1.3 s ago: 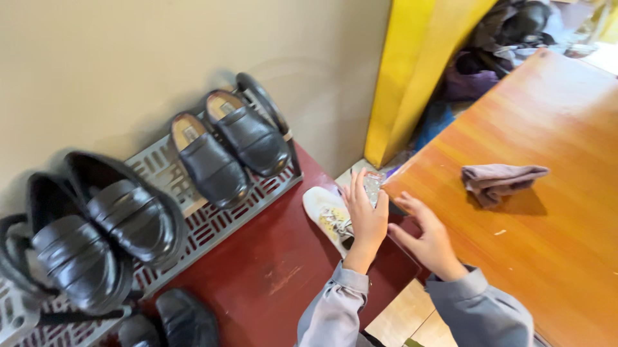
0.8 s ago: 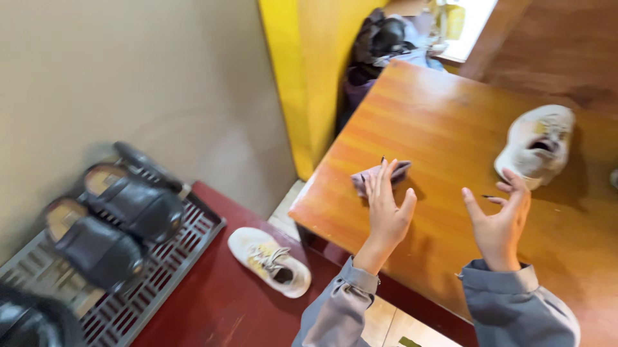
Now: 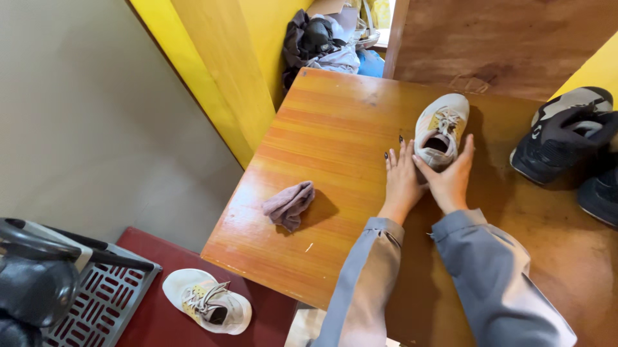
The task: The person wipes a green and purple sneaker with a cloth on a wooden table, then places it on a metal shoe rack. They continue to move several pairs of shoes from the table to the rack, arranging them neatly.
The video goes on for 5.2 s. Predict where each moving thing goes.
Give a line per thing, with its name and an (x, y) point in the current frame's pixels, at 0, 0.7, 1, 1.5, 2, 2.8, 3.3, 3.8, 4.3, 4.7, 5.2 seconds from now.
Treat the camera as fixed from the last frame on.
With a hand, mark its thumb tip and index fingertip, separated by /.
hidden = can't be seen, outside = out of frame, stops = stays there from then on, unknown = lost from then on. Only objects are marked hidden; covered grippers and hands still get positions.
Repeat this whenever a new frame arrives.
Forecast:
white and yellow sneaker: (441, 130) (401, 97) (302, 117) (108, 254) outside (167, 323) (157, 327) stops
left hand: (432, 180)/(408, 141) (385, 151)/(367, 127) (323, 175)/(284, 155) (197, 281)/(123, 285) outside (224, 333)/(177, 339) (200, 277)/(164, 262) (341, 233)/(318, 200) (513, 266)/(496, 218) outside outside
right hand: (417, 160)/(472, 137) (377, 152)/(428, 115) (302, 180)/(341, 128) (162, 313)/(162, 242) outside/(187, 327) outside/(196, 306) (202, 262)/(196, 222) (351, 216)/(370, 176) (544, 251)/(601, 223) outside outside

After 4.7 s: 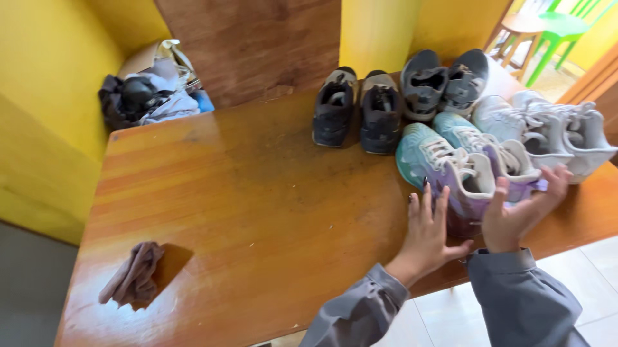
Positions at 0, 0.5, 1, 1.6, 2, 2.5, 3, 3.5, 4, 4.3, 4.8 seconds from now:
green and purple sneaker: (486, 154) (488, 161) (509, 153) (468, 152) (279, 241) outside outside outside outside stops
left hand: (469, 242)/(440, 187) (498, 218)/(455, 179) (497, 218)/(453, 178) (464, 222)/(395, 175) (288, 262)/(273, 226) outside outside outside outside outside (173, 284)/(140, 266)
right hand: (502, 183)/(537, 171) (493, 197)/(525, 178) (504, 190)/(530, 185) (461, 211)/(515, 180) (302, 286)/(308, 229) outside outside outside outside outside (216, 261)/(220, 218)

